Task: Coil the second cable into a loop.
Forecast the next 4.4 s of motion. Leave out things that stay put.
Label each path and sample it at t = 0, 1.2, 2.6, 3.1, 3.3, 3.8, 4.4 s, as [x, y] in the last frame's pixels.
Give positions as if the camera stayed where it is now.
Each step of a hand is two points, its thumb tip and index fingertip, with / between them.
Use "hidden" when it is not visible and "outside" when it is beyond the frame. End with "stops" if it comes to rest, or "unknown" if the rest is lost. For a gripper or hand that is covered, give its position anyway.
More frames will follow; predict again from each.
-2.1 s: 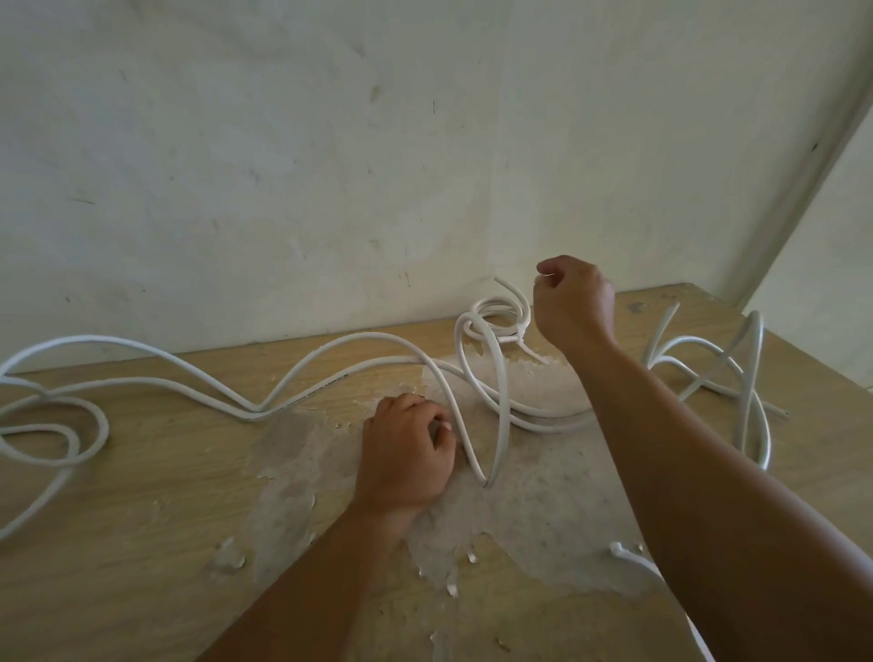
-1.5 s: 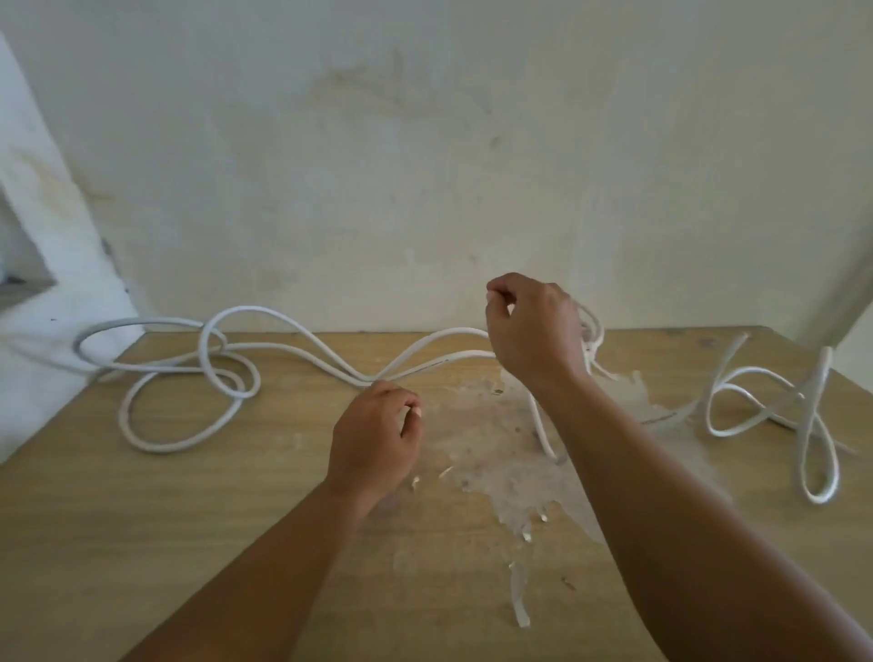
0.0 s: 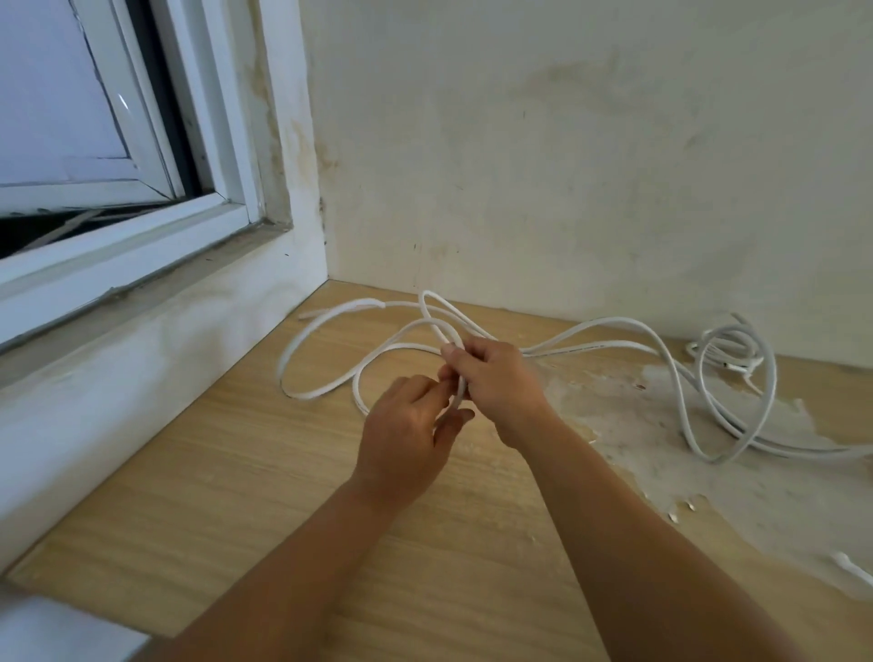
long white cable: [456, 362] [484, 359] [512, 411] [554, 396] [538, 377] [507, 346] [481, 304]
left hand: [464, 404]/[457, 381] [451, 371]/[436, 345] [489, 356]/[485, 379] [516, 359]/[537, 394] [510, 330]/[518, 358] [470, 292]/[474, 324] [431, 256]/[452, 279]
right hand: [447, 340]/[442, 367] [513, 355]/[496, 355] [555, 348]/[537, 357] [616, 335]/[593, 345] [594, 347]/[565, 356] [568, 370]/[544, 374] [541, 386]/[534, 355]

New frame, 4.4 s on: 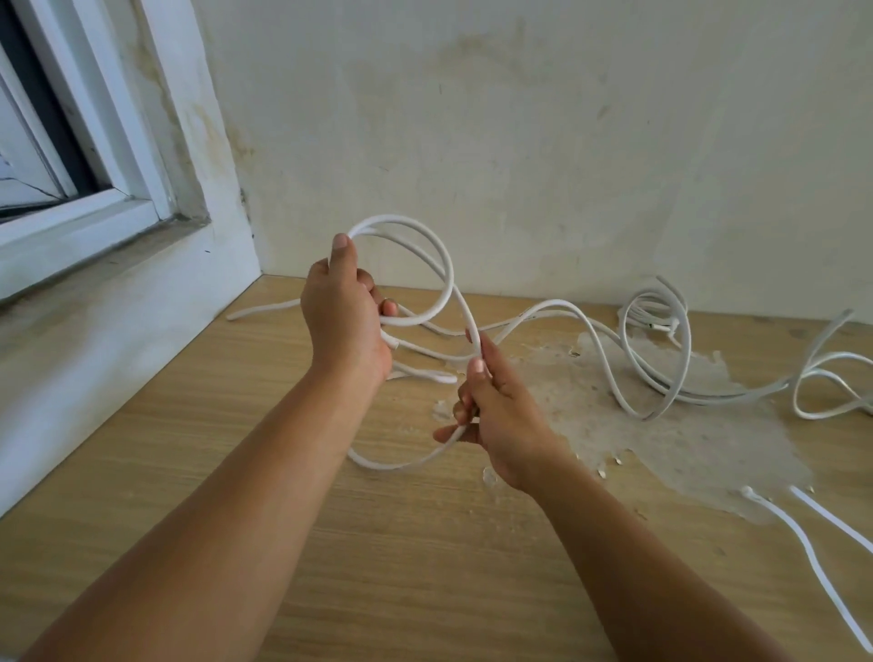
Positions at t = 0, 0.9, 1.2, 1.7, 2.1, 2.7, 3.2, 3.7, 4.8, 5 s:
long white cable: [406, 287] [414, 350] [392, 317] [451, 315] [428, 281] [444, 297] [447, 284] [404, 258] [363, 249] [380, 265]
left hand: [340, 241]/[364, 263] [424, 299]/[407, 314] [358, 246]/[343, 278] [415, 279]/[416, 313] [375, 226]/[395, 267] [405, 249]/[416, 280] [383, 233]/[407, 263] [329, 220]/[362, 240] [287, 214]/[332, 232] [328, 227]/[361, 257]
right hand: [468, 363]/[461, 333] [420, 369]/[421, 338] [441, 415]/[424, 402] [516, 251]/[512, 262] [472, 236]/[453, 235] [494, 230]/[477, 279] [516, 251]/[472, 271] [508, 315]/[500, 308] [438, 380]/[421, 344] [418, 379]/[390, 354]

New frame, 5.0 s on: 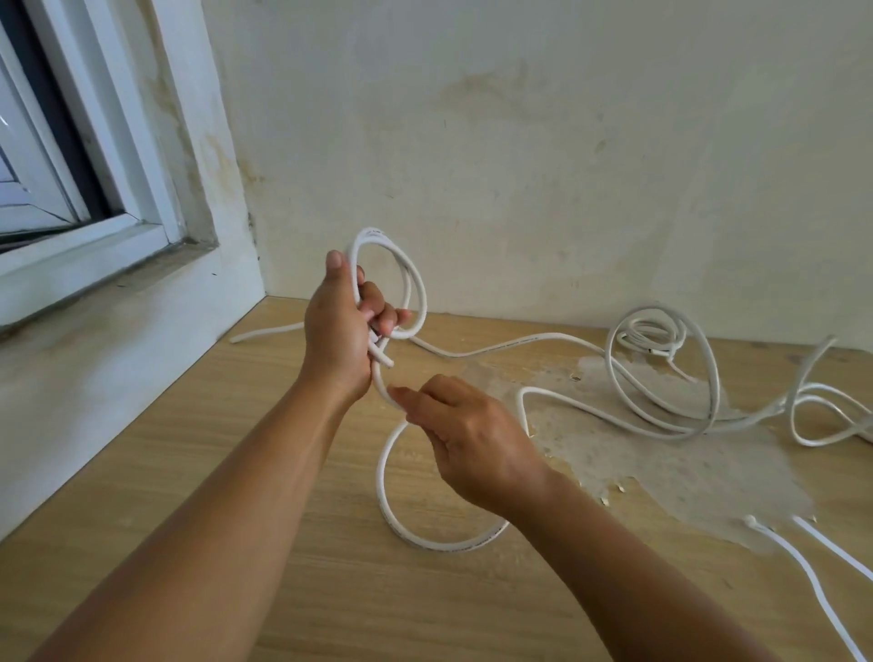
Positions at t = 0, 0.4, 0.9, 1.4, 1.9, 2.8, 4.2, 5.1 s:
long white cable: [387, 293] [426, 349] [425, 341] [450, 362] [460, 371] [401, 311] [432, 369] [450, 395]
left hand: [338, 257]/[369, 285] [404, 302]/[420, 358] [388, 300]/[394, 328] [417, 311]/[428, 348] [431, 330]/[447, 344] [349, 258]/[364, 296] [389, 309]/[394, 359] [400, 321]/[421, 338]
right hand: [423, 406]/[396, 381] [421, 356]/[451, 334] [475, 344]/[482, 305] [487, 297]/[458, 336] [483, 293]/[476, 348] [409, 514]/[409, 413] [483, 315]/[452, 344] [463, 335]/[474, 367]

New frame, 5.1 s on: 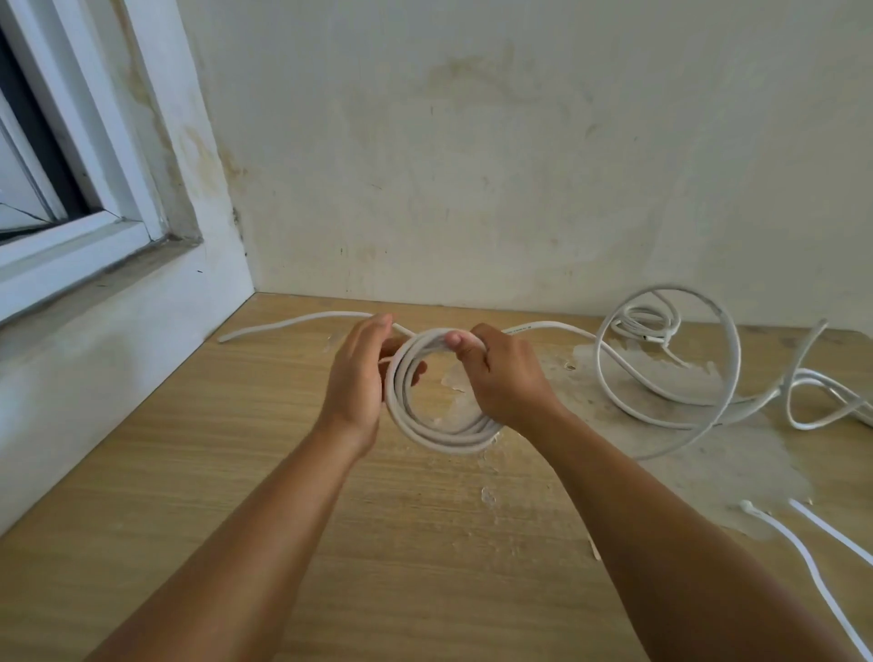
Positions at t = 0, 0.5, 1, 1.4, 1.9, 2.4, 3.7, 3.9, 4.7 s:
long white cable: [442, 389] [429, 412] [386, 351] [392, 342] [420, 376] [434, 406] [427, 343] [427, 352] [407, 361]
left hand: [388, 315]/[411, 331] [433, 314]/[429, 377] [349, 287]/[361, 327] [332, 295]/[363, 325] [373, 317]/[403, 361] [414, 329]/[425, 373] [354, 293]/[403, 315] [364, 304]/[409, 331] [393, 297]/[405, 320]
right hand: [453, 327]/[467, 359] [427, 350]/[447, 314] [505, 375]/[523, 379] [451, 426]/[452, 425] [398, 383]/[436, 336] [401, 363]/[411, 343] [440, 292]/[435, 301] [447, 287]/[440, 309] [481, 298]/[477, 321]

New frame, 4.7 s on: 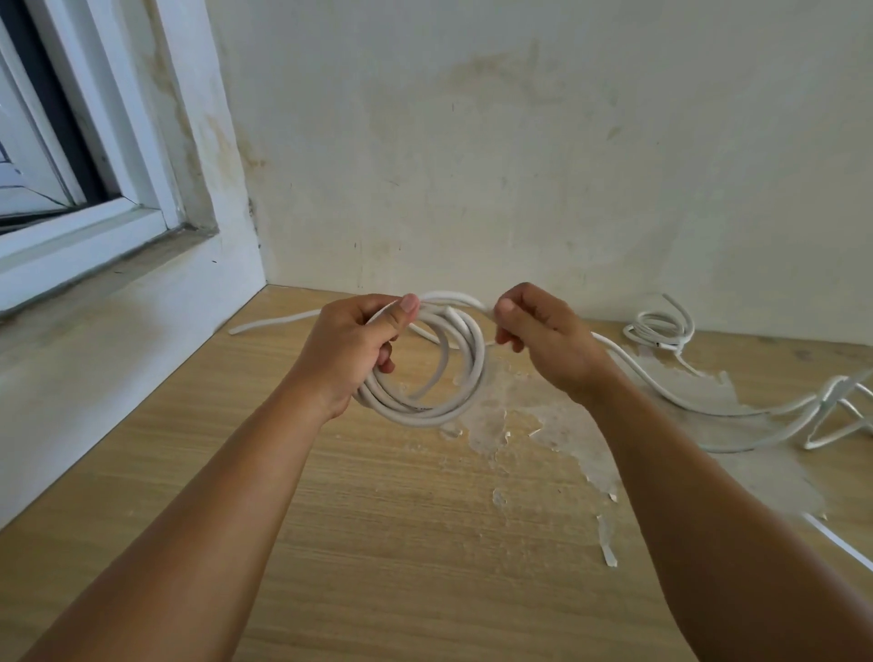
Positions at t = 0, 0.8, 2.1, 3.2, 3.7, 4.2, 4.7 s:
long white cable: [426, 359] [446, 401] [458, 406] [406, 301] [423, 339] [394, 323] [429, 336]
left hand: [415, 295]/[426, 318] [459, 384]/[458, 345] [498, 324]/[475, 336] [386, 257]/[385, 297] [412, 292]/[408, 318] [376, 275]/[381, 291] [417, 279]/[420, 290]
right hand: [502, 299]/[496, 322] [466, 334]/[472, 341] [457, 361]/[453, 361] [507, 364]/[498, 355] [476, 422]/[488, 421] [492, 400]/[487, 393] [455, 385]/[455, 377]

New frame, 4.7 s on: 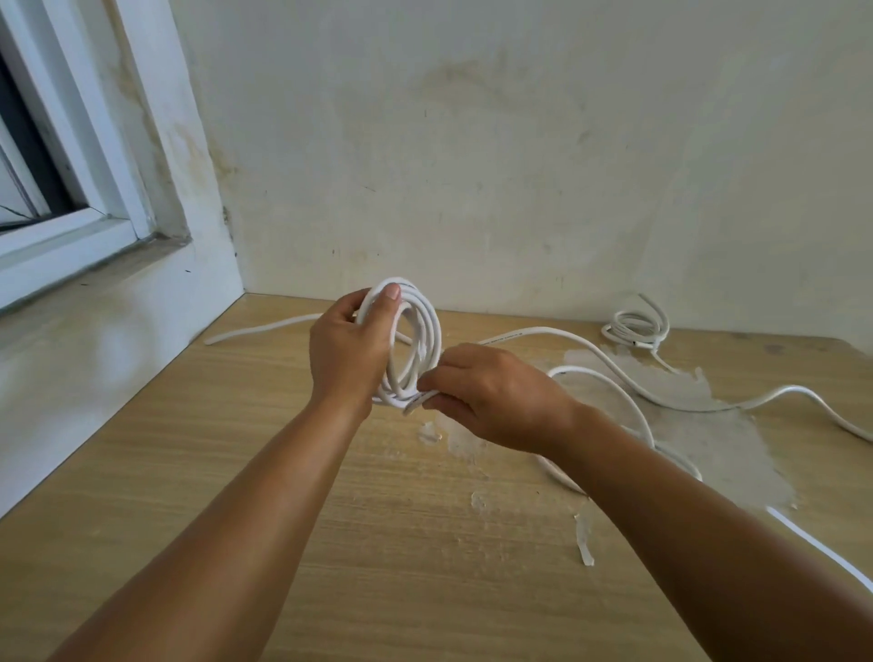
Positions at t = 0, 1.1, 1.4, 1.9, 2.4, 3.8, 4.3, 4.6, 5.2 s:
long white cable: [402, 341] [460, 358] [468, 351] [491, 301] [559, 241] [507, 336] [487, 409] [480, 400] [493, 373]
left hand: [389, 285]/[393, 296] [434, 289]/[428, 302] [452, 269]/[430, 291] [430, 260]/[413, 256] [562, 349]/[523, 352] [422, 385]/[401, 400] [414, 405]/[398, 406] [420, 389]/[412, 393] [433, 360]/[431, 348]
right hand: [429, 390]/[429, 382] [451, 305]/[467, 329] [480, 345]/[468, 369] [494, 295]/[507, 318] [569, 235]/[568, 252] [531, 323]/[534, 340] [493, 421]/[511, 435] [473, 432]/[495, 429] [475, 385]/[489, 412]

